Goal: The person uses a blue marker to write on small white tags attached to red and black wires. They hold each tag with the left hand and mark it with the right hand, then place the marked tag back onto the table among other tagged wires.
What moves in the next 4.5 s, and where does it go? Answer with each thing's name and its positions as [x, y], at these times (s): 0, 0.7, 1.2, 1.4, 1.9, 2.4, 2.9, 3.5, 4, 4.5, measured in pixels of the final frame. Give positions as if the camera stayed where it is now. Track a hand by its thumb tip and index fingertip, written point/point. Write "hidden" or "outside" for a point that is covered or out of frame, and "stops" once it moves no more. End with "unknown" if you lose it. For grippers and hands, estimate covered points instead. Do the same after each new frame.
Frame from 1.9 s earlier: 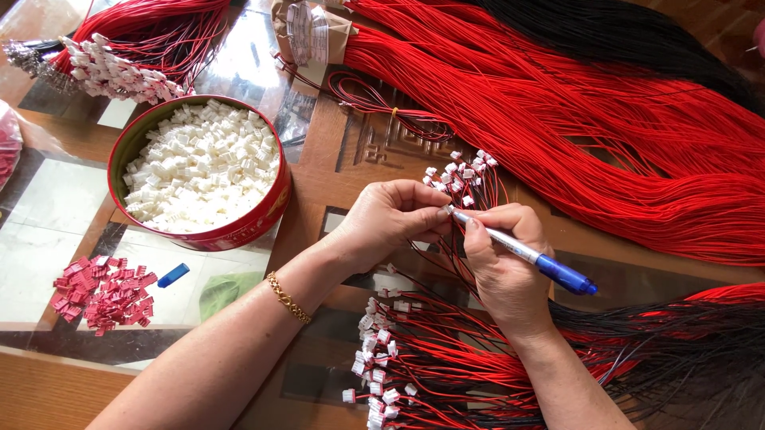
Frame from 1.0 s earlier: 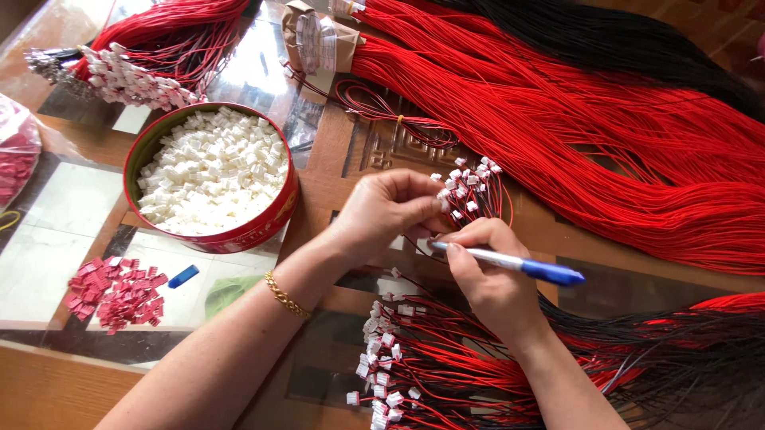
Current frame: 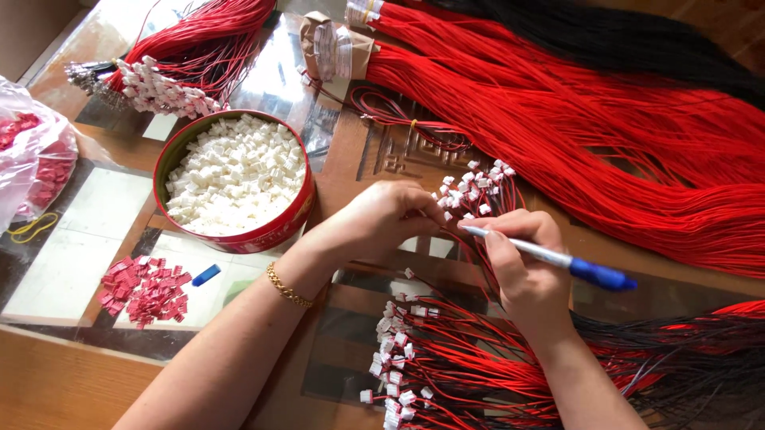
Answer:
blue and white marker: [549, 256] [539, 254] [519, 239] [542, 227] [590, 182] [574, 207] [564, 223] [563, 232] stops
bunch of red and black wires with white tags: [480, 193] [486, 190] [481, 198] [489, 191] [526, 159] [513, 164] stops
red and black wire with white tag: hidden hidden hidden hidden [467, 197] [482, 183] [480, 190] [484, 195] stops
left hand: [438, 233]/[437, 228] [449, 211]/[455, 197] [441, 216]/[443, 193] [413, 274]/[432, 257] [464, 205]/[468, 193] [466, 183]/[475, 172] [474, 193]/[480, 177] [479, 197]/[484, 183] stops
right hand: [491, 230]/[495, 235] [488, 226]/[492, 228] [475, 238]/[474, 234] [491, 215]/[497, 214] [546, 166]/[557, 168] [524, 187]/[527, 187] [513, 199]/[518, 199] [512, 203]/[517, 206] stops

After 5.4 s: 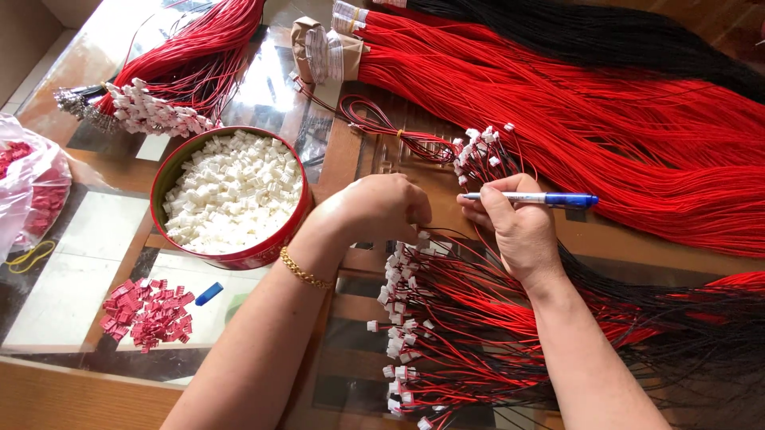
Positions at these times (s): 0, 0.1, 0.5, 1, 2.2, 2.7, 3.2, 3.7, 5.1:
blue and white marker: [528, 198] [529, 198] [545, 202] [529, 217] [524, 218] [524, 217] [522, 214] [520, 199] [521, 200]
red and black wire with white tag: [423, 235] [423, 236] [447, 196] [455, 183] [456, 187] [456, 187] [452, 181] [447, 192] [445, 191]
left hand: [414, 243]/[420, 227] [414, 240]/[418, 228] [445, 205]/[453, 188] [446, 186]/[449, 166] [451, 193]/[453, 175] [454, 193]/[453, 175] [447, 188]/[445, 171] [424, 228]/[430, 231] [430, 225]/[439, 224]
right hand: [482, 188]/[486, 186] [483, 188]/[487, 186] [501, 184]/[503, 183] [484, 192]/[489, 196] [478, 198]/[486, 200] [476, 199]/[482, 200] [475, 199]/[476, 198] [475, 193]/[478, 191] [476, 192]/[480, 191]

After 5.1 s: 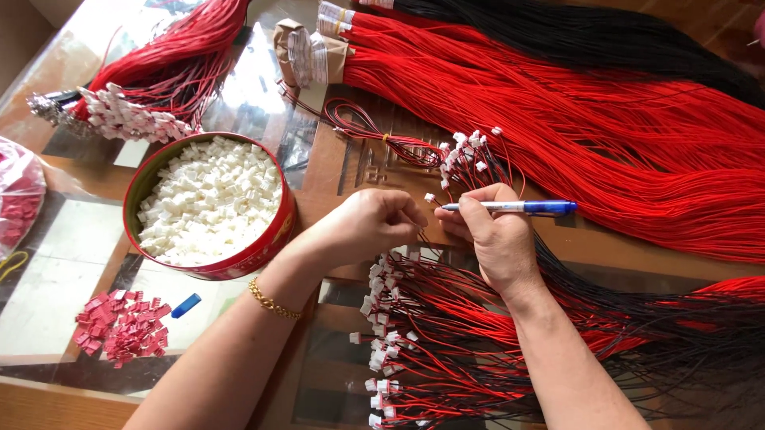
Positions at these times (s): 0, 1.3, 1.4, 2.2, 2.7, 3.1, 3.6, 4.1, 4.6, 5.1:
blue and white marker: [507, 207] [508, 221] [507, 222] [504, 222] [500, 212] [504, 209] [528, 213] [506, 217] [503, 221] [509, 219]
bunch of red and black wires with white tags: [472, 159] [457, 159] [457, 159] [457, 159] [462, 160] [474, 163] [472, 170] [452, 161] stops
red and black wire with white tag: [420, 231] [429, 214] [430, 214] [431, 213] [425, 216] [437, 217] hidden hidden hidden hidden
left hand: [412, 233]/[421, 232] [423, 214]/[429, 202] [422, 215]/[430, 204] [424, 216]/[430, 203] [422, 207]/[425, 191] [421, 263]/[414, 262] [436, 229]/[438, 211] [421, 214]/[428, 194] stops
right hand: [460, 199]/[465, 197] [453, 219]/[458, 213] [452, 218]/[457, 213] [452, 221]/[458, 216] [452, 217]/[455, 217] [455, 213]/[460, 210] [479, 201]/[483, 201] [451, 216]/[457, 213] [449, 216]/[455, 213] [458, 215]/[462, 213]

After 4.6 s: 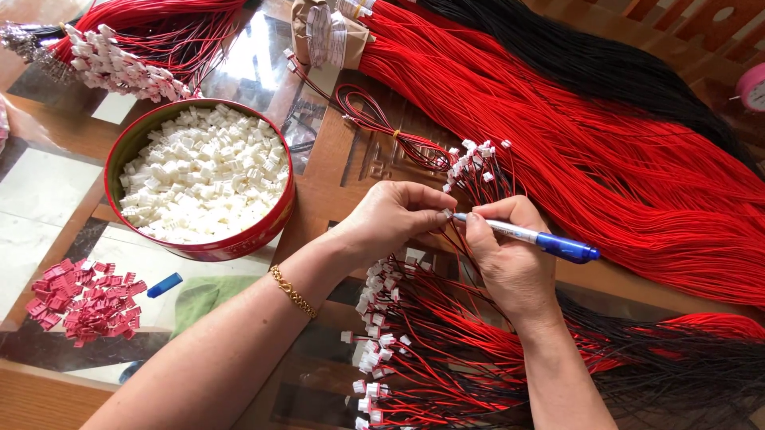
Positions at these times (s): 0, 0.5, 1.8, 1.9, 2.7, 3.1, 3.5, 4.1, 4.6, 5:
blue and white marker: [525, 234] [532, 233] [527, 234] [530, 234] [527, 236] [526, 236] [529, 236] [516, 221] [519, 214] [535, 207]
bunch of red and black wires with white tags: [478, 168] [480, 170] [482, 169] [485, 170] [486, 168] [486, 169] [486, 169] [488, 170] [493, 168] [496, 166]
left hand: [447, 219]/[450, 203] [449, 218]/[451, 203] [446, 212]/[444, 193] [447, 213]/[446, 191] [451, 215]/[448, 191] [452, 216]/[448, 192] [450, 213]/[447, 189] [418, 216]/[415, 212] [444, 270]/[439, 261] [463, 260]/[461, 255]
right hand: [471, 223]/[476, 221] [480, 223]/[484, 221] [472, 223]/[479, 220] [475, 223]/[480, 220] [474, 222]/[480, 222] [473, 223]/[479, 222] [476, 224]/[482, 224] [469, 220]/[471, 216] [473, 213]/[476, 207] [492, 203]/[493, 199]

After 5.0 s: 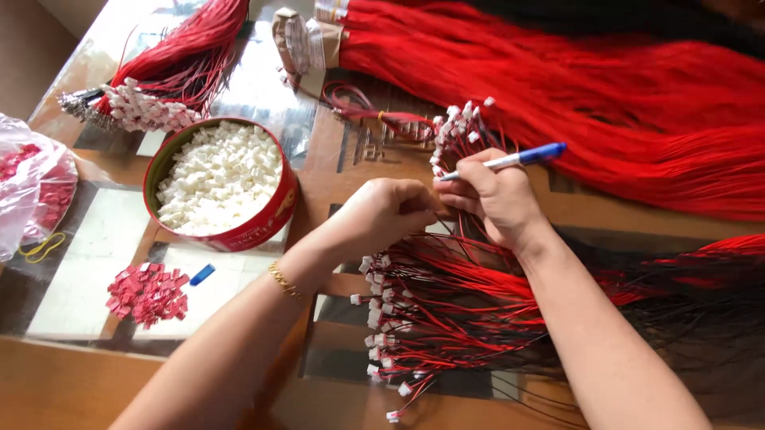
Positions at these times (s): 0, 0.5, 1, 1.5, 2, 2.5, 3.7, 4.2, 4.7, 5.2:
blue and white marker: [502, 162] [496, 220] [491, 225] [491, 228] [496, 225] [496, 226] [495, 224] [505, 216] [508, 222] [496, 227]
red and black wire with white tag: [435, 213] [433, 203] [429, 202] [431, 201] [433, 200] [435, 202] [434, 199] [440, 196] hidden hidden
red and black wire with white tag: hidden hidden hidden hidden hidden hidden hidden [410, 215] [435, 199] [434, 197]
left hand: [432, 223]/[432, 220] [422, 209]/[428, 198] [421, 203]/[427, 195] [425, 207]/[430, 193] [428, 208]/[433, 195] [426, 209]/[434, 196] [417, 204]/[431, 192] [405, 221]/[417, 207] [425, 204]/[434, 190] [427, 199]/[432, 189]
right hand: [458, 166]/[462, 164] [449, 207]/[457, 204] [440, 206]/[448, 210] [444, 205]/[452, 210] [447, 205]/[455, 209] [448, 208]/[455, 210] [446, 218]/[452, 216] [458, 206]/[465, 203] [463, 200]/[470, 199] [447, 205]/[456, 206]

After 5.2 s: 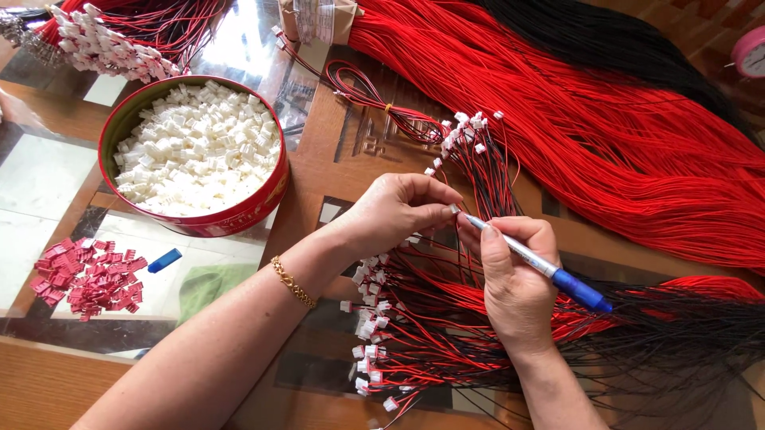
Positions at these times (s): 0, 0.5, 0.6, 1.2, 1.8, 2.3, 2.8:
blue and white marker: [537, 262] [533, 259] [534, 260] [535, 259] [518, 253] [538, 248] [554, 267]
red and black wire with white tag: [454, 209] [456, 213] [455, 214] [459, 214] [455, 210] [480, 211] hidden
red and black wire with white tag: hidden hidden hidden hidden hidden [412, 241] [467, 213]
left hand: [451, 212]/[455, 200] [451, 219]/[459, 203] [451, 220]/[460, 204] [454, 222]/[462, 207] [439, 216]/[449, 199] [411, 239]/[407, 229] [458, 205]/[470, 190]
right hand: [485, 229]/[490, 229] [483, 231]/[489, 232] [483, 231]/[489, 232] [482, 228]/[488, 231] [465, 237]/[468, 232] [492, 225]/[496, 221] [504, 230]/[508, 229]

